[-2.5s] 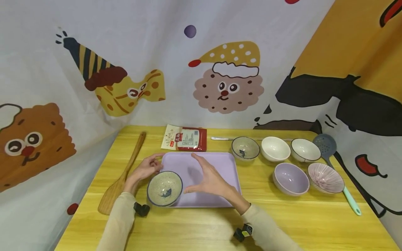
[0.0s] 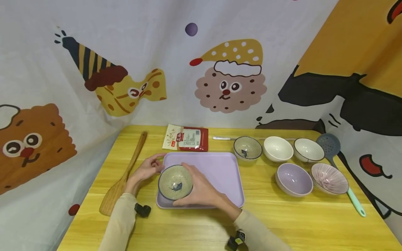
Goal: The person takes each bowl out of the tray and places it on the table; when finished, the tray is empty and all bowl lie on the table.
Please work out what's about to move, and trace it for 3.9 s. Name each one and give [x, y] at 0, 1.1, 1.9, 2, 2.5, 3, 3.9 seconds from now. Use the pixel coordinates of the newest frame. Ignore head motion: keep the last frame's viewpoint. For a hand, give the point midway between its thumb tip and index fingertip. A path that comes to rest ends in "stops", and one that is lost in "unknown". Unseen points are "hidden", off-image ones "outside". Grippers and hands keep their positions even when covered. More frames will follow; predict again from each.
beige bowl with dark rim and blue fish pattern: [175, 183] [197, 177] [216, 176] [219, 177] [229, 176] [242, 176] [256, 180]
right hand: [178, 183] [199, 177] [219, 177] [221, 177] [233, 177] [246, 177] [260, 181]

